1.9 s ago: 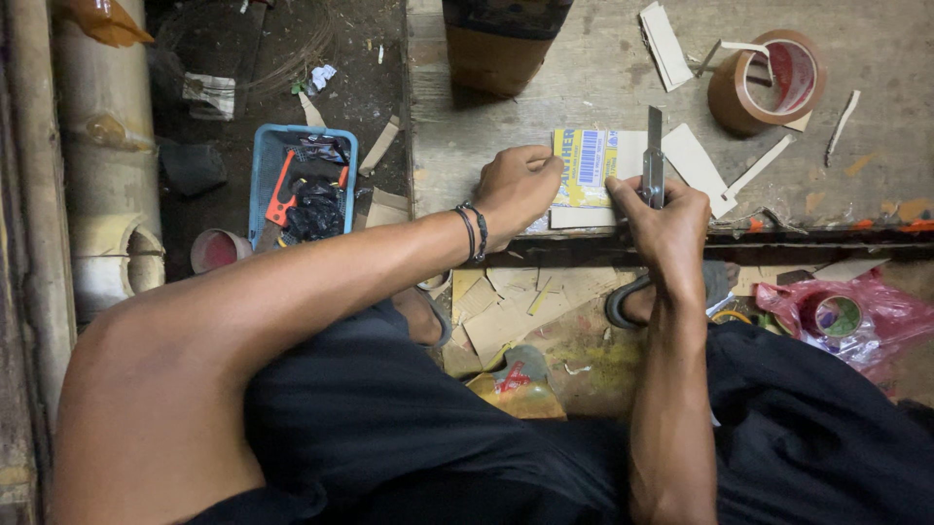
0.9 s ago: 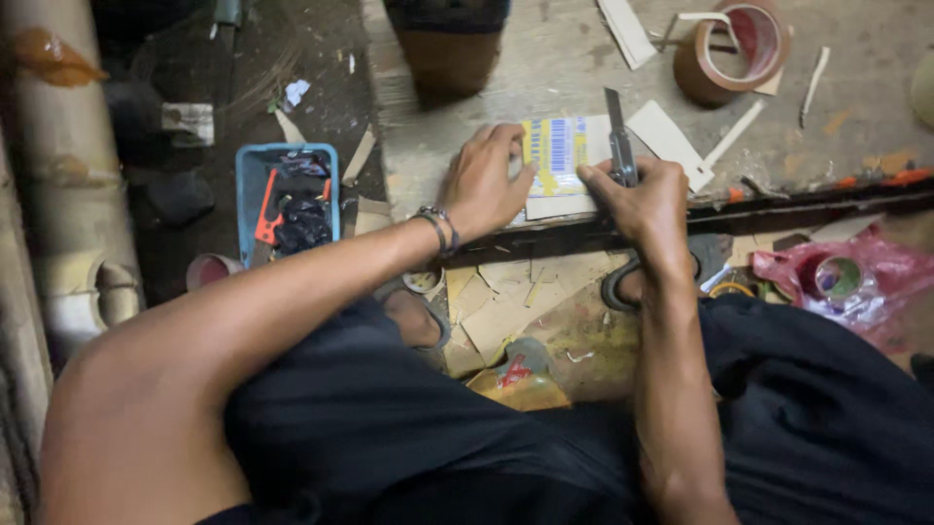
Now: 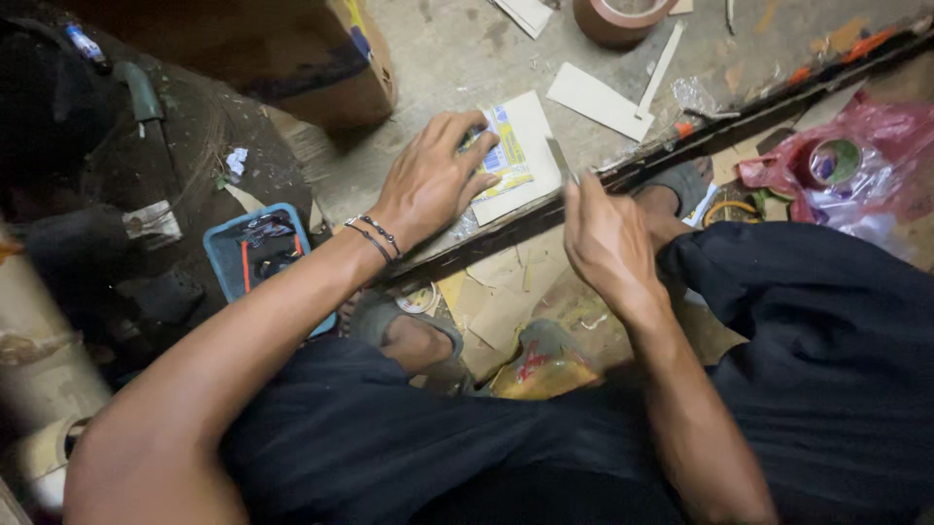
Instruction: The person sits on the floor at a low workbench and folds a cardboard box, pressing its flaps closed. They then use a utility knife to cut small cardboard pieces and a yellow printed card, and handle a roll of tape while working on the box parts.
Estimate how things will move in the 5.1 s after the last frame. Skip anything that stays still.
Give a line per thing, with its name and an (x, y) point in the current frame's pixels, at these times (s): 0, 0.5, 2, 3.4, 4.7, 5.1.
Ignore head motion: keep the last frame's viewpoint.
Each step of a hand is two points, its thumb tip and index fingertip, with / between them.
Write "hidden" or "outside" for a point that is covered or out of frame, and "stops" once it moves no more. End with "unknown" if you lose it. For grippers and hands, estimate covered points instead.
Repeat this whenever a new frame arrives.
utility knife: (565, 169) (521, 127) (586, 220) (567, 218) (554, 164) (542, 158)
yellow printed card: (501, 152) (496, 146) (497, 141) (451, 49) stops
square cardboard piece: (531, 157) (513, 161) (533, 156) (503, 154) (509, 128) (497, 137)
left hand: (492, 183)/(490, 139) (495, 180)/(490, 138) (495, 184)/(491, 132) (490, 100)/(467, 125) (498, 122)/(502, 105) (498, 111)/(497, 96)
right hand: (567, 185)/(578, 195) (523, 139)/(542, 151) (581, 227)/(578, 251) (557, 223)/(562, 236) (549, 187)/(552, 190) (536, 176)/(544, 185)

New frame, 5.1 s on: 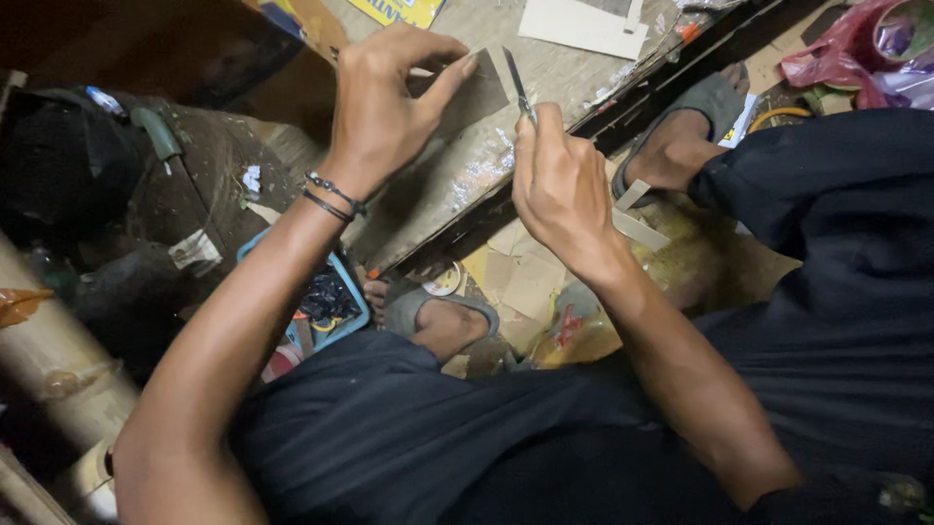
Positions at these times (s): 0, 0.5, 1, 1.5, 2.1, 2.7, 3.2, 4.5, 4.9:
utility knife: (524, 102) (520, 100) (516, 94) (515, 93) (509, 63) (519, 95) (513, 68) (517, 87) (521, 107)
left hand: (464, 61)/(459, 44) (471, 56)/(463, 37) (479, 54)/(471, 46) (478, 57)/(473, 46) (485, 68)/(485, 53) (483, 61)/(480, 47) (486, 71)/(485, 56) (484, 89)/(485, 65) (483, 94)/(484, 69)
right hand: (521, 124)/(533, 131) (518, 123)/(531, 130) (514, 117)/(529, 123) (513, 116)/(528, 124) (506, 90)/(524, 96) (516, 113)/(530, 124) (508, 91)/(522, 98) (513, 112)/(527, 117) (517, 128)/(535, 137)

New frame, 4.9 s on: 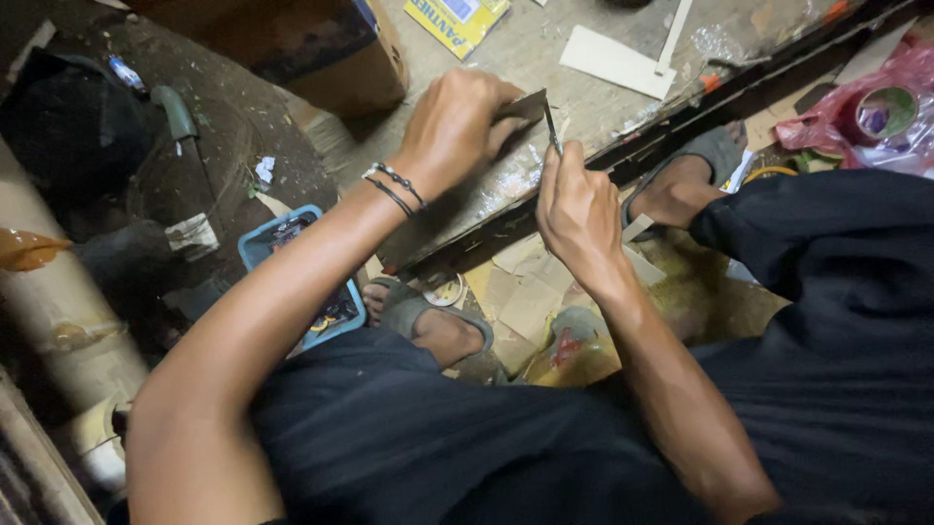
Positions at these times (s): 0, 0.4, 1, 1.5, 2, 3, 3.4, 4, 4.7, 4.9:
utility knife: (553, 136) (551, 113) (572, 113) (566, 120) (580, 112) (580, 99) (576, 133) (584, 101) (578, 144) (585, 138)
square cardboard piece: (521, 109) (517, 97) (536, 91) (531, 94) (544, 90) (545, 86) (534, 79) (546, 94) (541, 53) (543, 48)
left hand: (520, 119)/(525, 97) (506, 109)/(522, 83) (533, 100)/(542, 75) (526, 106)/(538, 80) (537, 104)/(556, 76) (537, 99)/(559, 71) (531, 92)/(543, 62) (539, 107)/(561, 77) (541, 75)/(549, 44) (550, 56)/(548, 19)
right hand: (547, 154)/(562, 165) (545, 132)/(560, 143) (562, 127)/(571, 138) (561, 141)/(569, 152) (570, 129)/(579, 144) (572, 120)/(581, 133) (570, 151)/(578, 162) (576, 122)/(584, 134) (574, 164)/(583, 163) (577, 153)/(571, 175)

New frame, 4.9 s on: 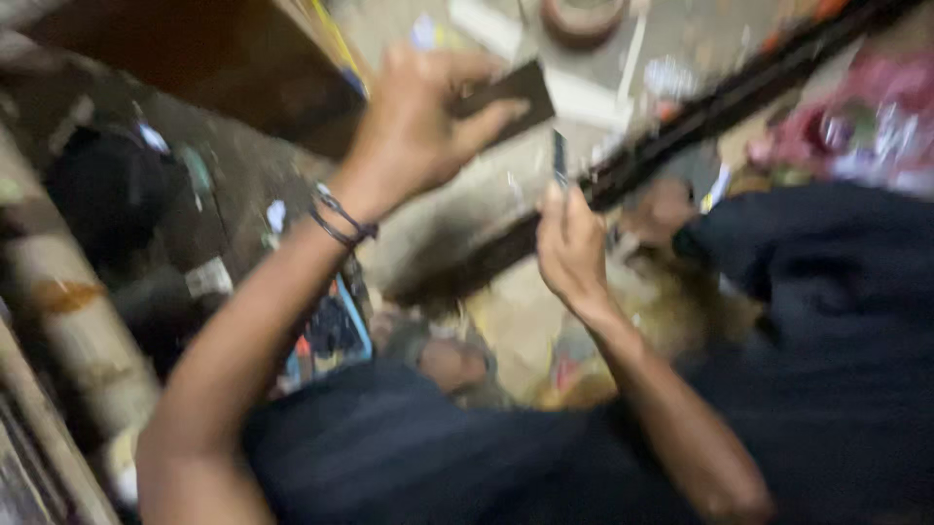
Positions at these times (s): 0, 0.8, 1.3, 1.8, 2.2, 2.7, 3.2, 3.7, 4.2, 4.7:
utility knife: (560, 172) (593, 170) (602, 170) (542, 168) (542, 160) (569, 157) (537, 171) (517, 130) (509, 117) (512, 120)
square cardboard piece: (506, 102) (519, 143) (519, 186) (488, 146) (492, 140) (512, 113) (479, 143) (480, 134) stops
left hand: (512, 109)/(508, 79) (534, 140)/(527, 130) (527, 169)/(522, 151) (484, 137)/(476, 119) (481, 149)/(488, 95) (506, 127)/(500, 86) (470, 138)/(466, 127) (480, 127)/(466, 116) (481, 129)/(474, 120) (482, 129)/(475, 118)
right hand: (554, 186)/(551, 206) (554, 180)/(552, 182) (564, 178)/(565, 181) (539, 184)/(540, 190) (539, 176)/(536, 179) (562, 173)/(557, 176) (533, 187)/(538, 195) (511, 148)/(516, 152) (505, 134)/(511, 138) (506, 138)/(514, 141)

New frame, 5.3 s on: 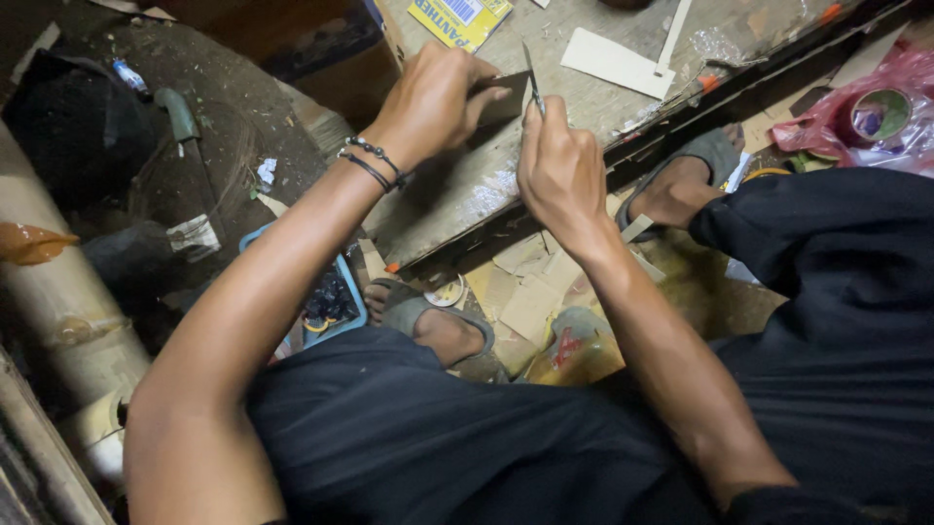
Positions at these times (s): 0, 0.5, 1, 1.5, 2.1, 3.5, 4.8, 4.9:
utility knife: (536, 90) (536, 87) (536, 109) (536, 94) (537, 118) (535, 91) (652, 95) (625, 115)
square cardboard piece: (502, 96) (506, 100) (504, 100) (507, 97) (504, 99) (503, 94) (521, 139) (526, 132)
left hand: (499, 91)/(496, 78) (501, 96)/(505, 82) (500, 96)/(503, 82) (501, 94)/(505, 79) (499, 95)/(502, 81) (497, 98)/(503, 80) (532, 122)/(526, 130) (525, 110)/(517, 112)
right hand: (528, 111)/(539, 117) (529, 107)/(535, 115) (529, 128)/(535, 136) (529, 113)/(532, 122) (530, 139)/(538, 146) (529, 118)/(536, 127) (597, 105)/(594, 107) (592, 112)/(607, 94)

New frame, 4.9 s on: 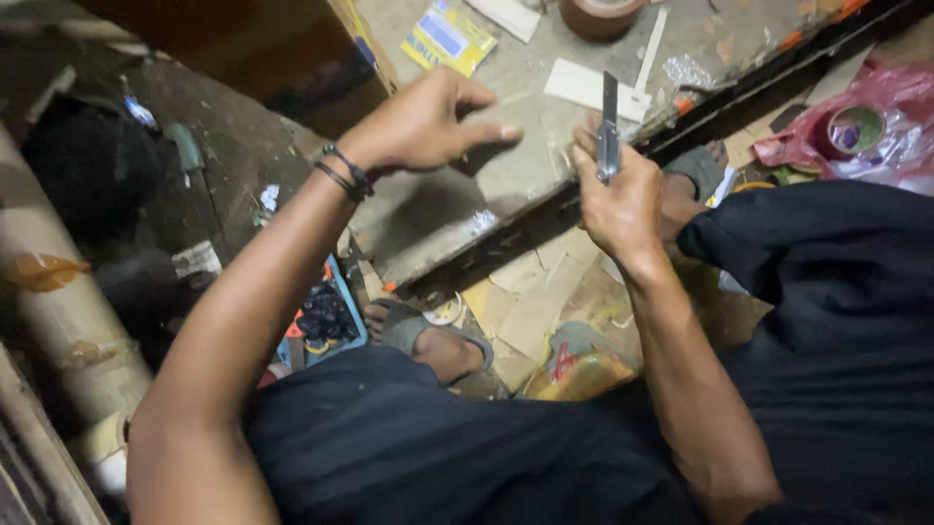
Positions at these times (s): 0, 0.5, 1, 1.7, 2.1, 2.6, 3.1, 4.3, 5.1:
utility knife: (607, 139) (540, 170) (529, 177) (522, 164) (527, 167) (526, 164) (550, 154) (669, 110) hidden
square cardboard piece: (514, 157) (494, 143) (497, 144) (498, 143) (501, 144) (504, 147) (519, 126) (517, 77) (587, 24)
left hand: (512, 137)/(504, 138) (490, 160)/(481, 134) (487, 162)/(477, 148) (491, 163)/(477, 151) (492, 160)/(482, 136) (496, 163)/(483, 145) (513, 142)/(488, 131) (544, 91)/(535, 87) (595, 47)/outside
right hand: (575, 137)/(589, 120) (540, 194)/(551, 196) (529, 199)/(545, 205) (525, 187)/(539, 182) (529, 193)/(545, 189) (524, 185)/(543, 188) (545, 179)/(566, 174) (612, 112)/(603, 120) (511, 91)/(531, 19)

